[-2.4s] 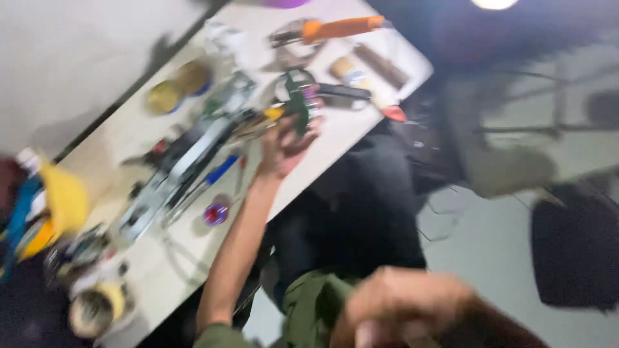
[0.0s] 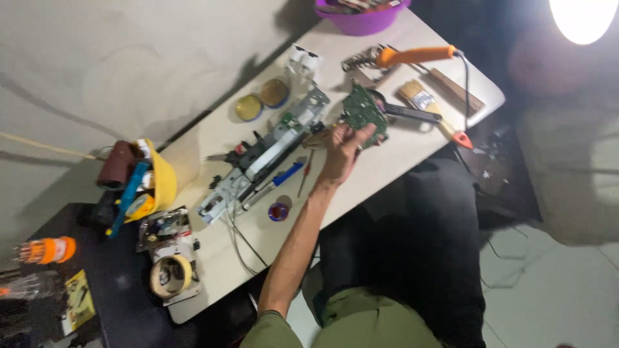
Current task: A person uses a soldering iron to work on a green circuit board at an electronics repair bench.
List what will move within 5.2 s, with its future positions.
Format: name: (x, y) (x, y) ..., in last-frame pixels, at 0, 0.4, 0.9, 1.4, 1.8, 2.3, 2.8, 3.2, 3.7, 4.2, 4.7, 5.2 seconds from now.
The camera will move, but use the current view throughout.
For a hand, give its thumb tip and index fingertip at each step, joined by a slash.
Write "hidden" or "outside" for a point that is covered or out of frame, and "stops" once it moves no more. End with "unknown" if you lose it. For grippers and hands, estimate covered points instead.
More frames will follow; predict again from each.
green circuit board: (364, 114) (351, 116) (344, 111) (353, 111) (370, 103) (401, 87) (404, 81) (399, 86) (404, 84) (410, 83) (404, 85) (402, 86)
orange-handled soldering iron: (401, 57) (401, 57) (400, 55) (462, 101) (472, 152) (485, 114) (509, 123) (521, 134) (513, 112) (514, 115) (505, 114) (500, 116)
left hand: (372, 123)/(370, 127) (358, 123)/(358, 126) (351, 117)/(342, 139) (360, 120)/(360, 127) (373, 108)/(372, 116) (414, 92)/(411, 97) (416, 88)/(412, 89) (397, 91)/(402, 96) (406, 90)/(410, 103) (418, 84)/(416, 108) (408, 91)/(413, 97) (405, 92)/(411, 94)

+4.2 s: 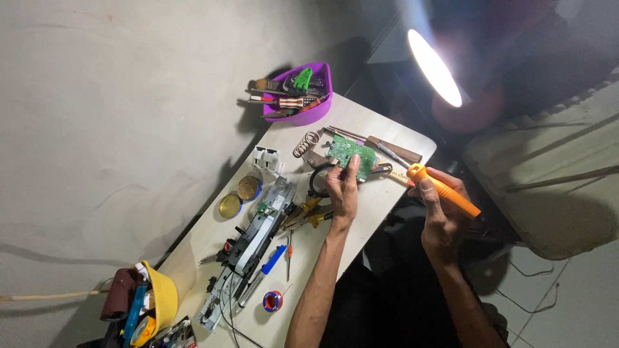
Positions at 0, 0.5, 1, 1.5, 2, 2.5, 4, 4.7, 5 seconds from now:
left hand: (358, 156)/(365, 175) (357, 160)/(364, 162) (356, 160)/(362, 160) (356, 160)/(362, 159) (356, 161)/(362, 163) stops

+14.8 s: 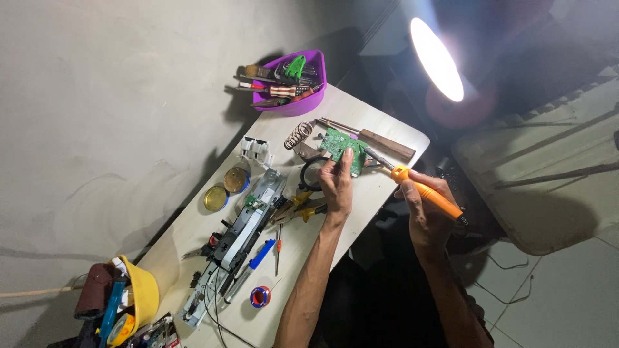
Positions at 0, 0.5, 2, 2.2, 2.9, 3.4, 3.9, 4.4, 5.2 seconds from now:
orange-handled soldering iron: (407, 180) (407, 180) (406, 181) (407, 180) (405, 181) (398, 183) stops
right hand: (406, 180)/(412, 173) (405, 180)/(411, 174) (404, 181)/(410, 174) (404, 180)/(410, 173) (403, 182)/(411, 175) (391, 186)/(400, 178) (389, 187)/(399, 178) (382, 190)/(394, 179) (387, 190)/(395, 181)

